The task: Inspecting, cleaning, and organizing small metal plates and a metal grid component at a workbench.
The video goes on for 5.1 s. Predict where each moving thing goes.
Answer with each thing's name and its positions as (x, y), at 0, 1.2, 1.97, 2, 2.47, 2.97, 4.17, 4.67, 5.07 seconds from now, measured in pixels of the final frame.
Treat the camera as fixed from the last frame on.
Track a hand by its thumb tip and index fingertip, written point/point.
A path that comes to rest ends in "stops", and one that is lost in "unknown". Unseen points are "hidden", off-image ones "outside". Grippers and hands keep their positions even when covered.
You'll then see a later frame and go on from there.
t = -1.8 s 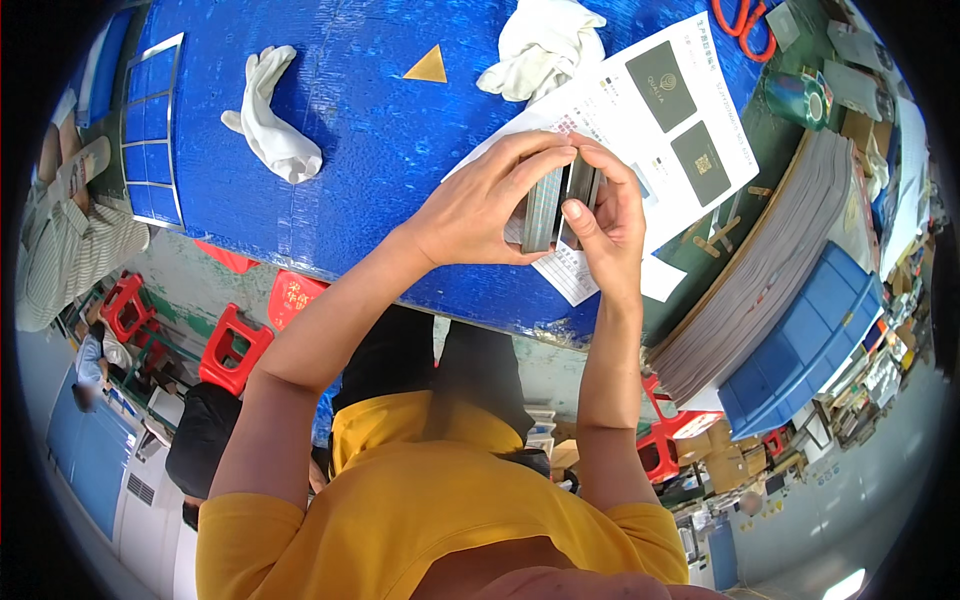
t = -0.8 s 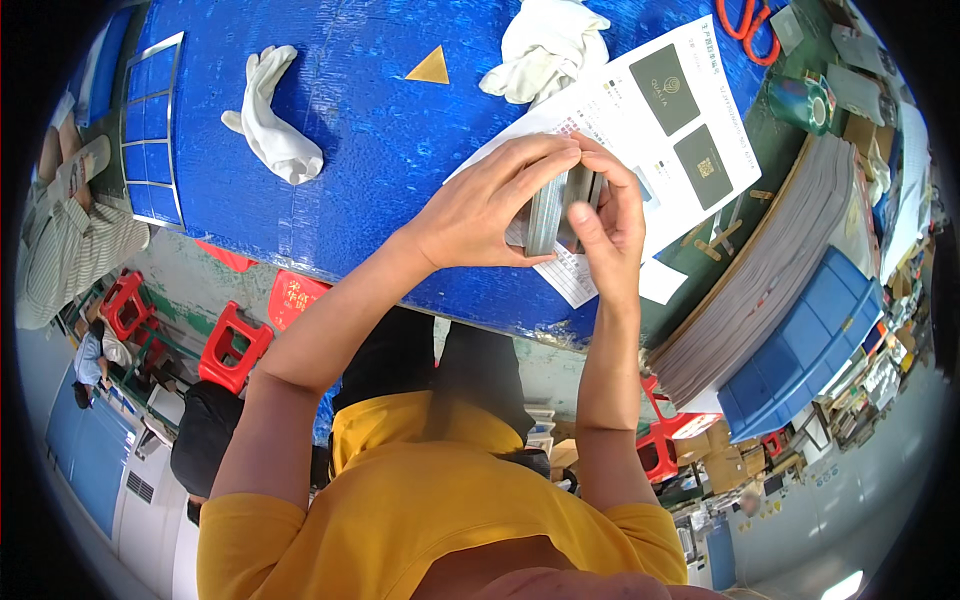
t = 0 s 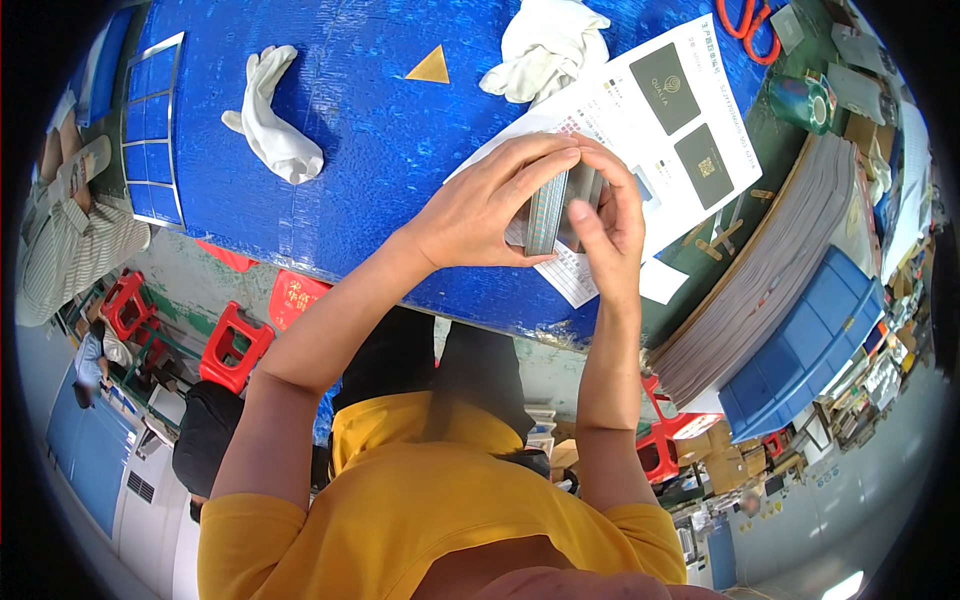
right hand: (565, 208)/(585, 149) (561, 209)/(582, 160) (558, 210)/(579, 163) (558, 210)/(579, 163) (563, 209)/(585, 162) (562, 210)/(579, 163) stops

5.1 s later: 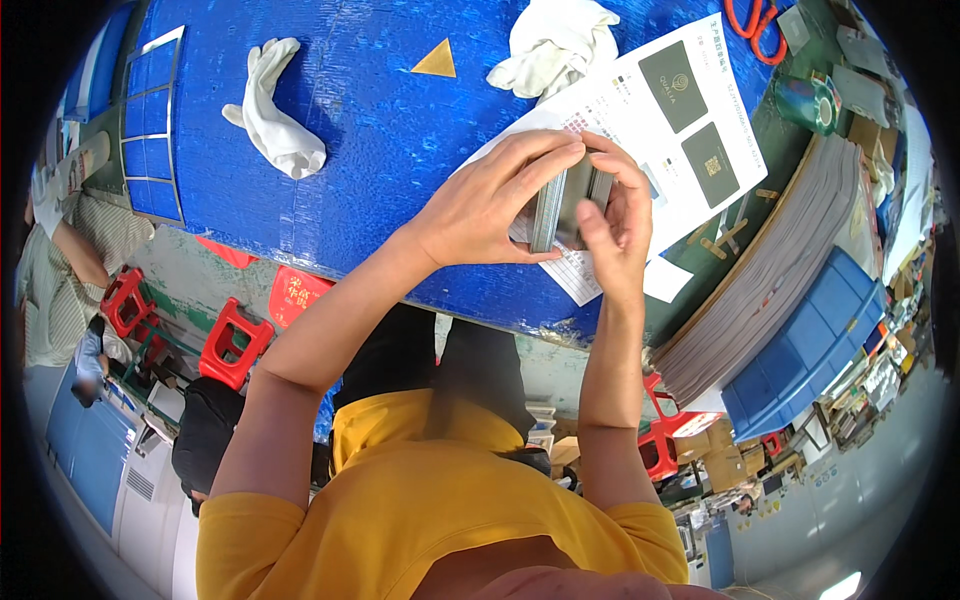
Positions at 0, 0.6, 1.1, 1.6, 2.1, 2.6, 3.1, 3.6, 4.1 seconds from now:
right hand: (570, 205)/(584, 164) (568, 203)/(588, 163) (567, 206)/(585, 165) (566, 205)/(581, 167) (551, 210)/(570, 171) (557, 211)/(584, 165) (593, 196)/(592, 163) (584, 192)/(589, 158) (583, 207)/(598, 162)

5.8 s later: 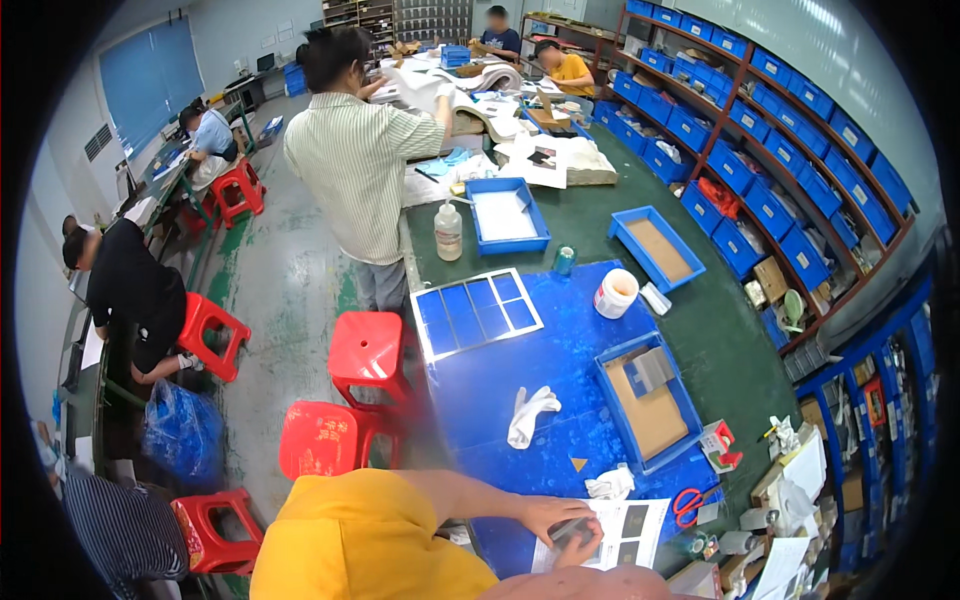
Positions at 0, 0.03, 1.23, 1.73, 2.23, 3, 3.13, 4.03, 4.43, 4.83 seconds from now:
stack of small metal plates: (571, 532) (571, 533) (566, 532) (568, 532) (566, 532) (566, 533) (564, 534) (556, 513) stops
left hand: (551, 546)/(595, 513) (551, 547)/(595, 513) (539, 549)/(584, 515) (542, 547)/(585, 515) (540, 547)/(585, 514) (545, 551)/(596, 520) (547, 550)/(598, 526) (538, 529)/(584, 500) stops
right hand: (575, 536)/(589, 523) (575, 535)/(590, 523) (570, 534)/(587, 524) (559, 532)/(595, 520) (564, 531)/(593, 520) (577, 534)/(601, 522) (578, 534)/(603, 523) (570, 521)/(573, 515) (564, 519)/(570, 516) (562, 518)/(578, 506)

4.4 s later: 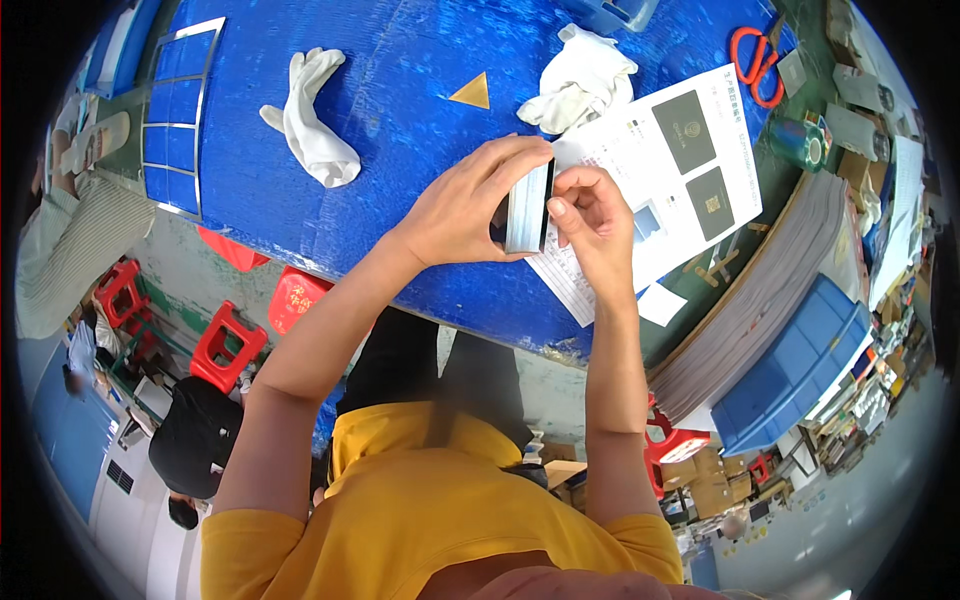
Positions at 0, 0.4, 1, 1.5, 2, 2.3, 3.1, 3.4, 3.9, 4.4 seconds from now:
right hand: (547, 203)/(556, 184) (540, 207)/(553, 164) (543, 207)/(556, 160) (534, 216)/(557, 161) (537, 211)/(556, 157) (536, 211)/(553, 159) (544, 210)/(562, 153) (543, 207)/(560, 152) (530, 217)/(552, 161) (535, 217)/(550, 164)

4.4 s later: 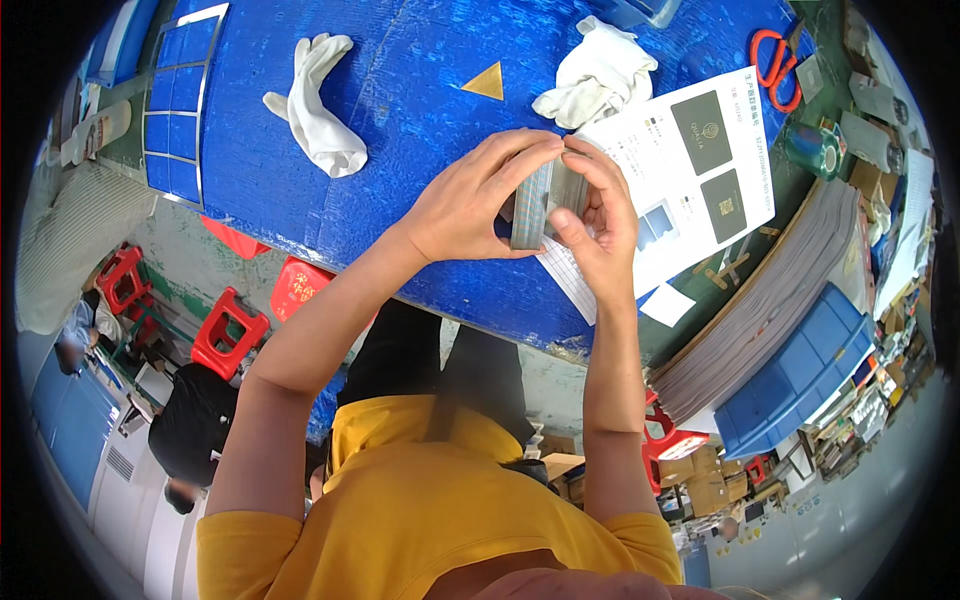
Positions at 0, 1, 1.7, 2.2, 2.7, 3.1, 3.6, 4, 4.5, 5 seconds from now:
stack of small metal plates: (542, 201) (553, 202) (548, 189) (548, 188) (543, 190) (541, 191) (542, 198) (553, 202) (556, 218) (556, 192)
left hand: (540, 239)/(564, 145) (546, 240)/(571, 146) (548, 228)/(569, 142) (552, 225)/(569, 139) (548, 223)/(567, 138) (545, 226)/(565, 142) (546, 233)/(567, 145) (549, 240)/(571, 148) (551, 253)/(575, 168) (553, 239)/(576, 145)
right hand: (547, 211)/(565, 157) (572, 187)/(587, 133) (576, 177)/(576, 144) (574, 175)/(571, 144) (575, 175)/(570, 145) (570, 177)/(566, 148) (571, 183)/(567, 155) (579, 183)/(577, 161) (558, 228)/(556, 212) (586, 175)/(587, 145)

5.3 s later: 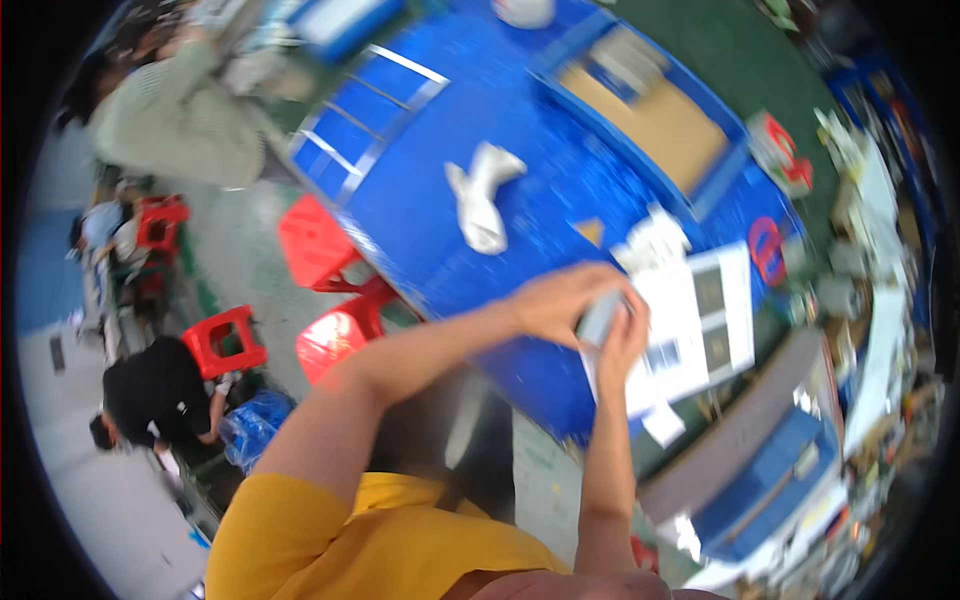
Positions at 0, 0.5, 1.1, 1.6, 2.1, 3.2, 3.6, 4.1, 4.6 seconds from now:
stack of small metal plates: (598, 318) (602, 318) (600, 317) (600, 317) (601, 316) (607, 318) (629, 296) (631, 287) (630, 284)
left hand: (591, 349)/(627, 283) (598, 342)/(631, 284) (595, 346)/(632, 283) (594, 345)/(632, 282) (592, 346)/(632, 279) (589, 342)/(639, 278) (613, 325)/(645, 259) (632, 315)/(641, 263) (636, 310)/(641, 261)
right hand: (621, 306)/(623, 289) (626, 311)/(633, 290) (615, 312)/(628, 290) (616, 315)/(631, 291) (585, 342)/(637, 281) (586, 345)/(638, 279) (628, 329)/(648, 272) (654, 315)/(656, 271) (651, 310)/(654, 272)

